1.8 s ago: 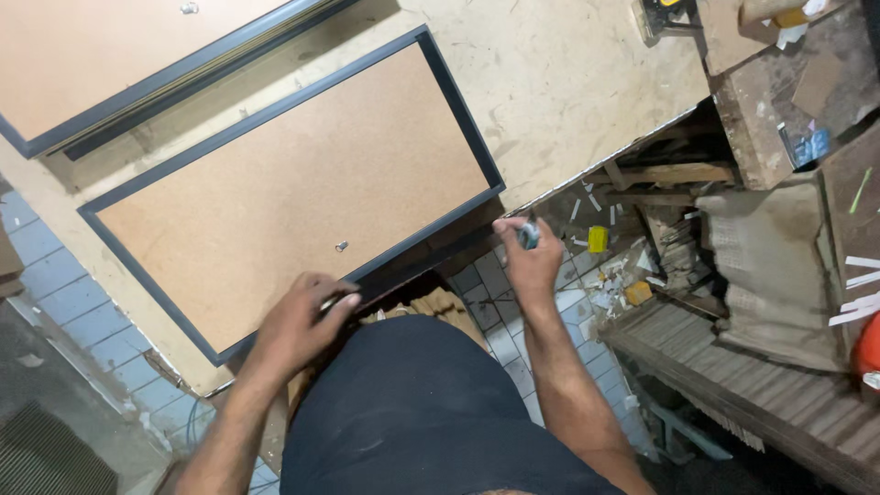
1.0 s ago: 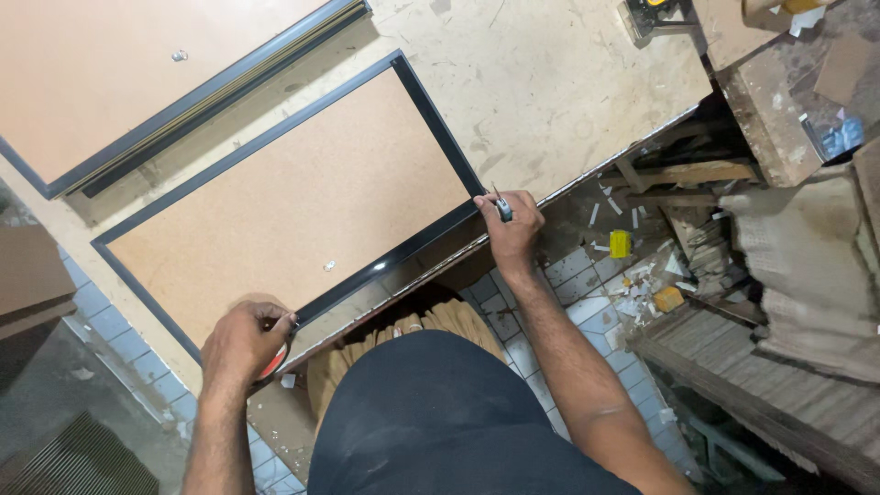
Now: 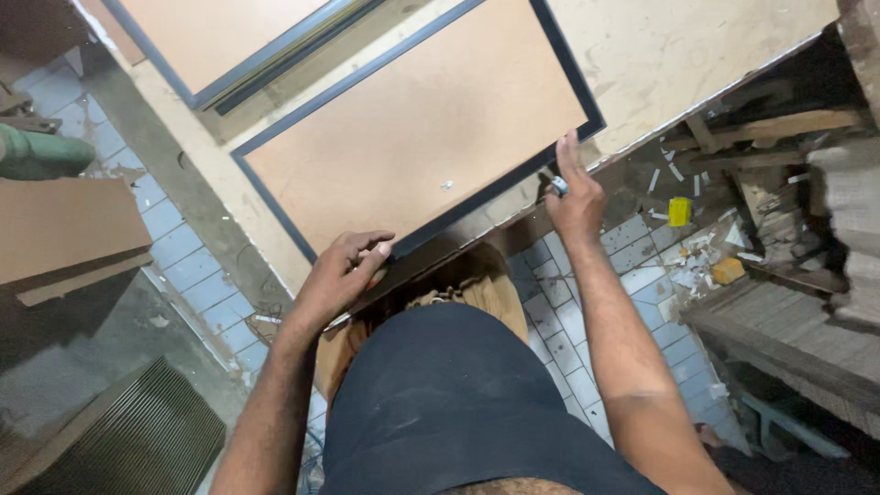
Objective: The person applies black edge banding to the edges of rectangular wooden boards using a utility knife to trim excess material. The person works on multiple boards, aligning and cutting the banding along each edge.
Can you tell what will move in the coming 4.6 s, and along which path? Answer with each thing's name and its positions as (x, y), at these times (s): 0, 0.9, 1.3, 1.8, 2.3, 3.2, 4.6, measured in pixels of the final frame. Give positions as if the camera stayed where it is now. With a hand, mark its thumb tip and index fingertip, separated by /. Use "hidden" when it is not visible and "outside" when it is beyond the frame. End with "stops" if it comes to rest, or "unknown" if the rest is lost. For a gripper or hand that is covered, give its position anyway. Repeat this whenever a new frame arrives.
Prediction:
black tape roll: (369, 264) (305, 301) (307, 300) (308, 302) (303, 303) (312, 286) (259, 123)
teal and red utility knife: (558, 186) (545, 192) (468, 242) (379, 323) (343, 309) (383, 262) outside
left hand: (383, 254)/(385, 243) (331, 295)/(327, 290) (339, 294)/(330, 301) (337, 296)/(330, 301) (328, 294)/(324, 304) (331, 281)/(329, 272) (285, 119)/(275, 124)
right hand: (551, 175)/(561, 119) (534, 183)/(536, 129) (484, 237)/(477, 184) (357, 310)/(371, 310) (339, 317)/(355, 317) (358, 262)/(355, 257) outside

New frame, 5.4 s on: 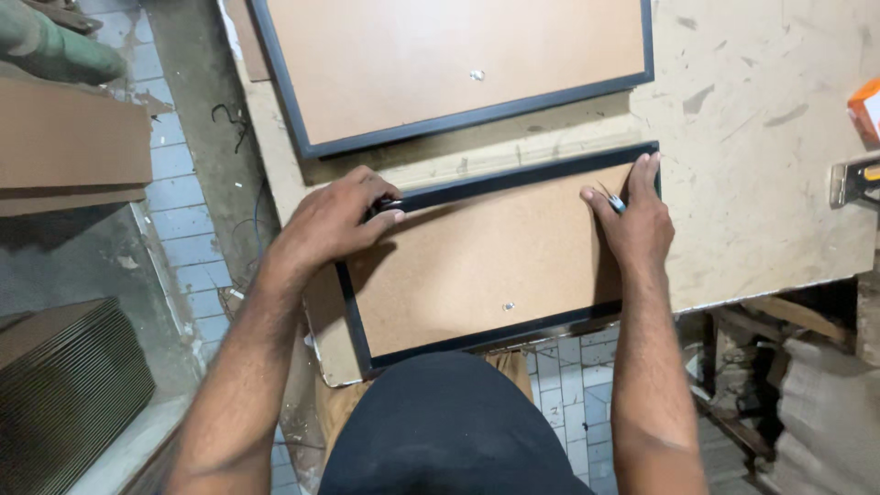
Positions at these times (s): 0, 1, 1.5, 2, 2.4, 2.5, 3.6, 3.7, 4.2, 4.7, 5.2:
black tape roll: (377, 210) (300, 218) (303, 218) (296, 218) (296, 218) (295, 218) (328, 361) (346, 371) (368, 397) stops
teal and red utility knife: (617, 205) (614, 203) (532, 222) (362, 269) (335, 233) (330, 238) (382, 269) (389, 305) (357, 244) (323, 197) (318, 194)
left hand: (398, 214)/(388, 196) (319, 223)/(318, 220) (325, 224)/(320, 223) (323, 222)/(321, 221) (318, 214)/(318, 221) (318, 213)/(316, 219) (337, 347)/(334, 335) (353, 352)/(350, 341) (367, 386)/(368, 372) (364, 375)/(366, 370) (363, 373)/(371, 368)
right hand: (584, 194)/(648, 157) (571, 187)/(638, 142) (493, 201)/(569, 156) (315, 277)/(349, 244) (326, 247)/(348, 242) (325, 251)/(345, 245) (364, 286)/(363, 280) (368, 329)/(361, 312) (344, 260)/(358, 254) (309, 220)/(326, 199) (310, 220)/(323, 191)

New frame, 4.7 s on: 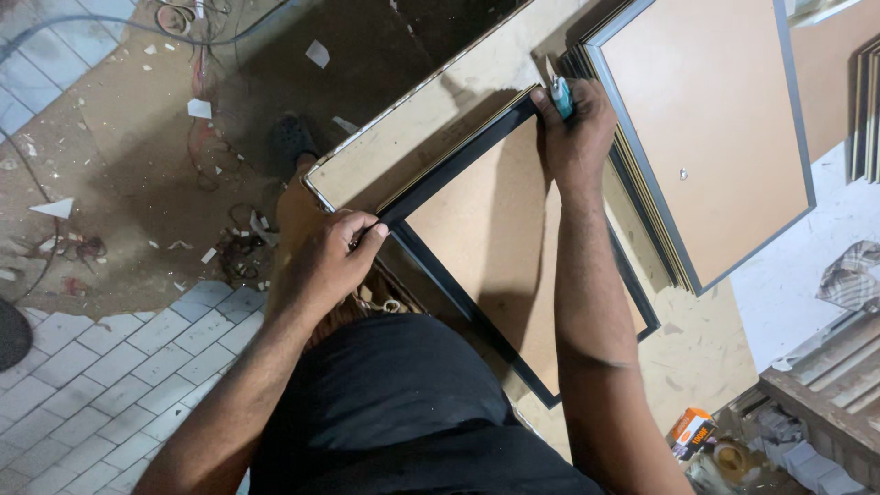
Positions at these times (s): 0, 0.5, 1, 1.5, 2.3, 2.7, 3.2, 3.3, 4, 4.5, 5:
black tape roll: (359, 239) (356, 237) (357, 230) (353, 231) (365, 245) (258, 215) (229, 226) (229, 229) (434, 139) (497, 29) (407, 144)
teal and red utility knife: (561, 96) (565, 90) (396, 222) (404, 234) (414, 262) (724, 287) (750, 307) (755, 317) (603, 370) (558, 443) (608, 451)
gray-framed rectangular wooden board: (708, 131) (708, 131) (708, 131) (708, 131) (708, 131) (708, 131) (762, 142) (766, 143) (650, 177) (567, 258) (549, 276)
left hand: (383, 226)/(376, 224) (382, 224)/(377, 227) (381, 220)/(377, 222) (374, 219)/(369, 226) (378, 236)/(372, 236) (287, 214)/(276, 194) (266, 212)/(257, 200) (272, 202)/(257, 178) (491, 92)/(475, 71) (545, 48)/(530, 18) (421, 183)/(428, 135)
right hand: (529, 90)/(553, 99) (529, 91)/(565, 93) (405, 219)/(418, 209) (401, 246)/(425, 245) (412, 279)/(429, 260) (727, 267)/(747, 271) (752, 288)/(740, 300) (758, 293)/(740, 306) (603, 344)/(601, 340) (552, 421)/(547, 409) (612, 429)/(617, 416)

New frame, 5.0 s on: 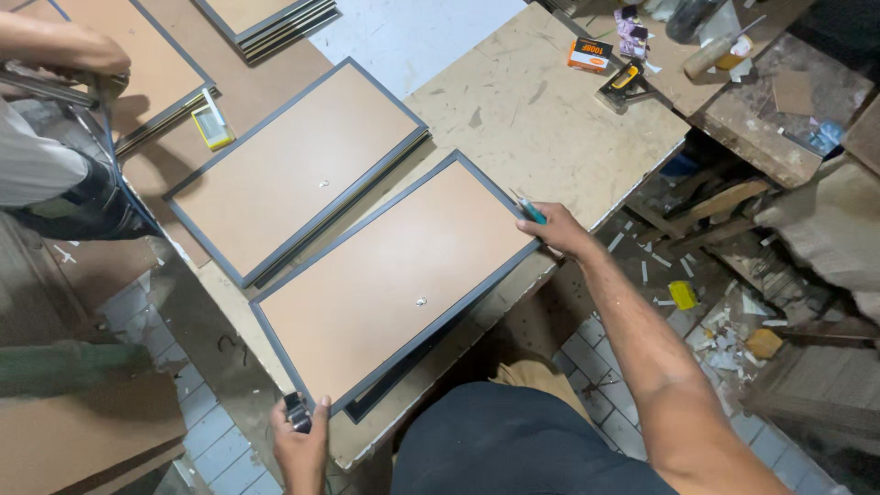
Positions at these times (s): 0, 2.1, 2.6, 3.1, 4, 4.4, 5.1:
black tape roll: (298, 414) hidden hidden hidden (585, 242) (583, 251) (569, 257)
teal and red utility knife: (535, 214) (601, 267) (615, 279) (647, 246) (596, 196) (516, 128) (471, 141)
gray-framed rectangular wooden board: (399, 282) (464, 246) stops
right hand: (505, 222)/(507, 207) (567, 267)/(586, 246) (592, 268)/(601, 242) (629, 245)/(620, 234) (582, 222)/(572, 215) (507, 149)/(509, 144) (471, 156)/(469, 154)

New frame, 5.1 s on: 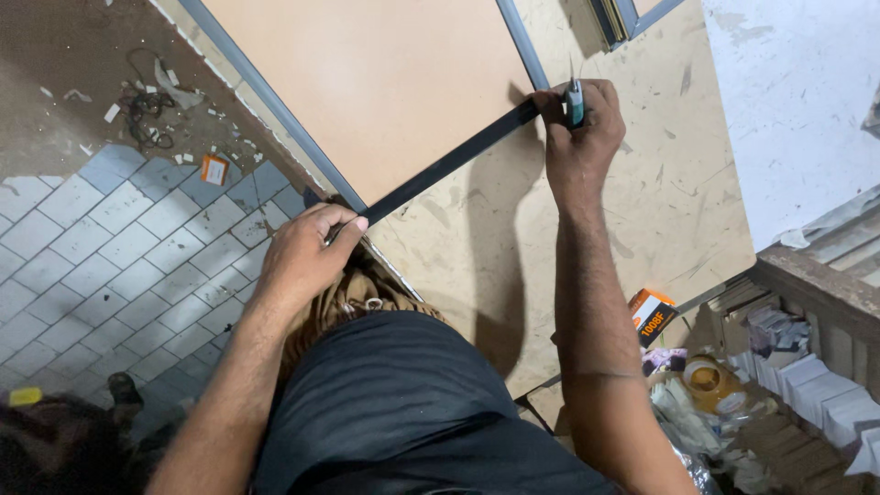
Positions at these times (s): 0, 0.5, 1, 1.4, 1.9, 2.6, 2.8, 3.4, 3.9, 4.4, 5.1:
black tape roll: (334, 234) (336, 221) (344, 209) (347, 207) (345, 203) (318, 187) (290, 147) outside outside outside outside
teal and red utility knife: (575, 106) (578, 96) (426, 201) (388, 211) (405, 224) (412, 200) (387, 192) (329, 274) (356, 237) (363, 234) (247, 135)
left hand: (362, 222)/(356, 221) (360, 211)/(356, 218) (367, 206)/(361, 208) (367, 200)/(360, 204) (364, 196)/(354, 207) (337, 198)/(340, 185) (313, 165)/(323, 155) outside outside outside outside
right hand: (549, 102)/(552, 96) (534, 89)/(573, 74) (405, 184)/(419, 197) (376, 220)/(395, 217) (383, 232)/(413, 235) (375, 189)/(386, 178) (344, 171)/(354, 163) (339, 239)/(338, 247) (363, 206)/(367, 219) (369, 203)/(383, 228) (265, 133)/(325, 115)

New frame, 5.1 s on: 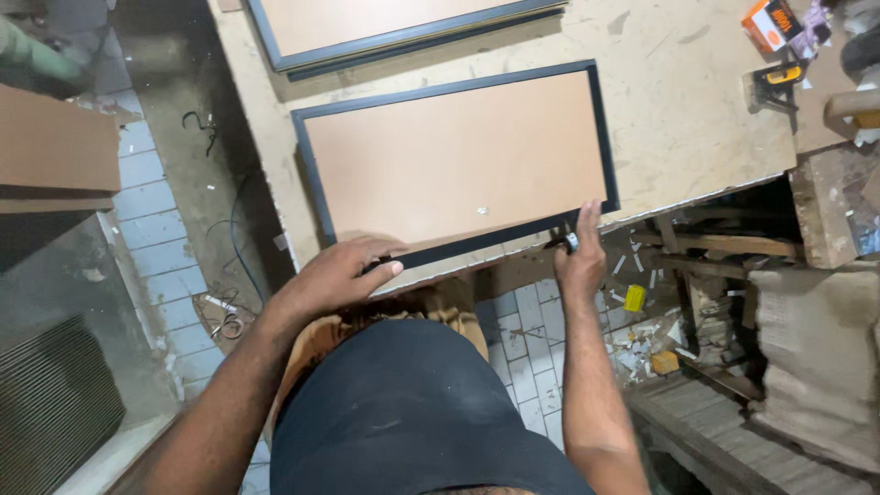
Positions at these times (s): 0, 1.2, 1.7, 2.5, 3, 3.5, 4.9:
black tape roll: (375, 264) (308, 276) (308, 277) (312, 284) (373, 231) (368, 146) (337, 86)
teal and red utility knife: (571, 241) (332, 318) (346, 296) (367, 274) (442, 234) (581, 135) (565, 104)
left hand: (394, 269)/(393, 257) (331, 277)/(330, 277) (332, 275)/(327, 276) (326, 282)/(327, 276) (399, 230)/(396, 226) (402, 145)/(395, 146) (357, 85)/(346, 76)
right hand: (563, 237)/(590, 187) (350, 301)/(336, 271) (338, 294)/(354, 297) (347, 274)/(372, 269) (414, 229)/(415, 224) (559, 123)/(560, 137) (528, 97)/(580, 54)

